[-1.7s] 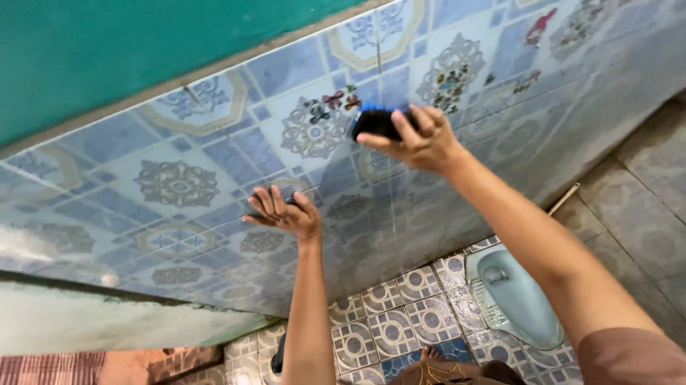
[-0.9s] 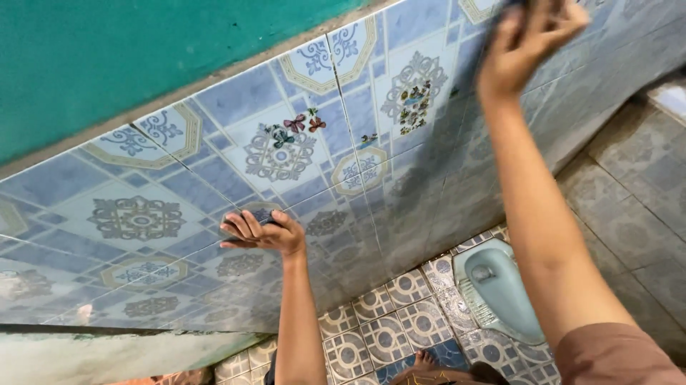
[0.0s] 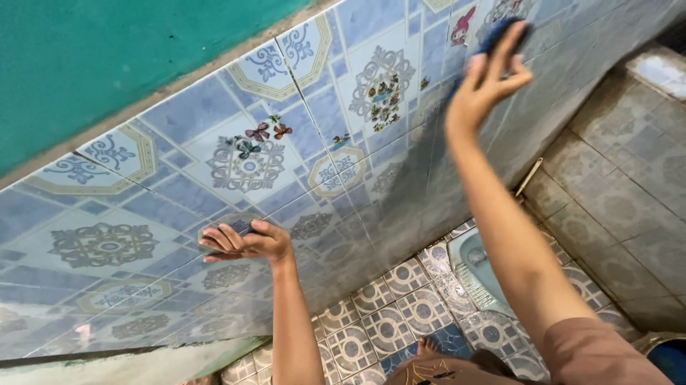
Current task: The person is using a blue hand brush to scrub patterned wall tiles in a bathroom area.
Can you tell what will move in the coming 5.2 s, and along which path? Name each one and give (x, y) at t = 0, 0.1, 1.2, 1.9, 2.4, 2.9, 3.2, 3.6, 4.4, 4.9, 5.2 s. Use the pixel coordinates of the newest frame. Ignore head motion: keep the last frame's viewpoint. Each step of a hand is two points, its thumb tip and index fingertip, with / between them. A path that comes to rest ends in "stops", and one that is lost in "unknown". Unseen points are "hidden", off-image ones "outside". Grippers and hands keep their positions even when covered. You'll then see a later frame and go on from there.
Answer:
blue and black hand brush: (497, 45) (433, 78) (504, 64) outside (558, 38) (538, 29) (501, 107) (496, 124) (453, 154) (441, 184) (435, 128)
left hand: (249, 224)/(222, 226) (249, 224)/(223, 227) (252, 225)/(225, 227) (252, 226)/(226, 227) (253, 226)/(227, 226) (254, 227)/(228, 228) (258, 227)/(227, 228) (258, 227)/(228, 229) (260, 229)/(230, 232) stops
right hand: (478, 60)/(516, 38) (426, 89)/(463, 64) (503, 55)/(543, 35) outside (567, 26)/(606, 14) (556, 26)/(577, 11) (513, 101)/(535, 91) (507, 117)/(526, 111) (459, 150)/(483, 143) (447, 173)/(468, 168) (435, 132)/(462, 117)

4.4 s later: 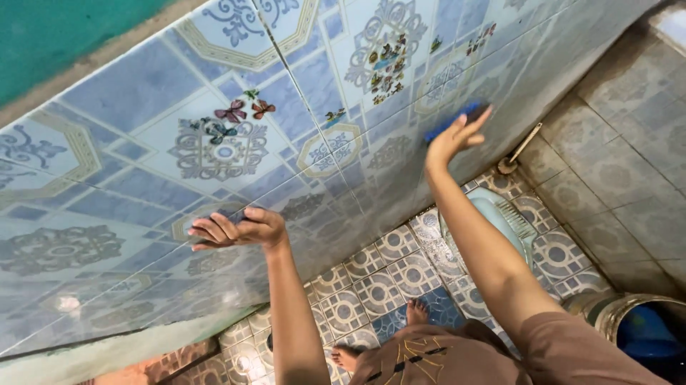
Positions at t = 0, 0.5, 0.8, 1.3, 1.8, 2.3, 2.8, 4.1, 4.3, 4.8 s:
blue and black hand brush: (456, 122) (441, 154) (441, 94) (500, 66) (502, 89) (447, 148) (437, 146) (336, 177) (282, 171) (278, 161)
left hand: (245, 211)/(212, 215) (250, 211)/(217, 215) (250, 212)/(215, 215) (245, 217)/(219, 219) (245, 216)/(219, 218) (253, 211)/(220, 215) (257, 214)/(231, 210) (284, 235)/(250, 223) (282, 232)/(247, 225) (236, 254)/(185, 256)
right hand: (462, 118)/(489, 110) (448, 143)/(470, 138) (441, 99)/(473, 82) (506, 65)/(541, 51) (523, 80)/(546, 75) (466, 138)/(477, 134) (449, 136)/(467, 129) (333, 182)/(314, 201) (284, 186)/(269, 190) (266, 187)/(247, 178)

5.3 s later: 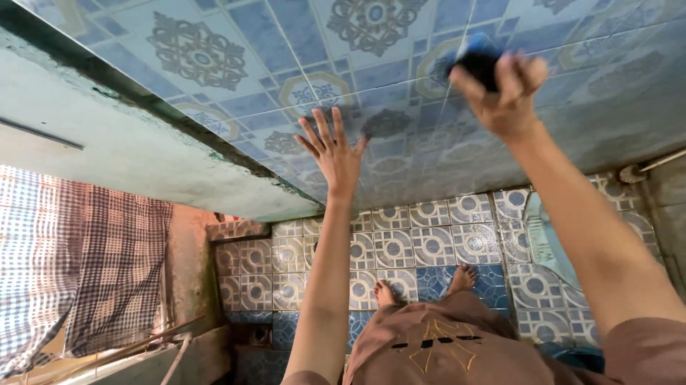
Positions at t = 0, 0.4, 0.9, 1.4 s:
blue and black hand brush: (481, 64) (420, 126) (365, 123) (239, 45)
left hand: (369, 130)/(336, 107) (347, 137)/(314, 113) (334, 140)/(299, 114) (335, 150)/(302, 117)
right hand: (467, 88)/(448, 76) (414, 143)/(393, 142) (354, 127)/(328, 141) (222, 53)/(249, 47)

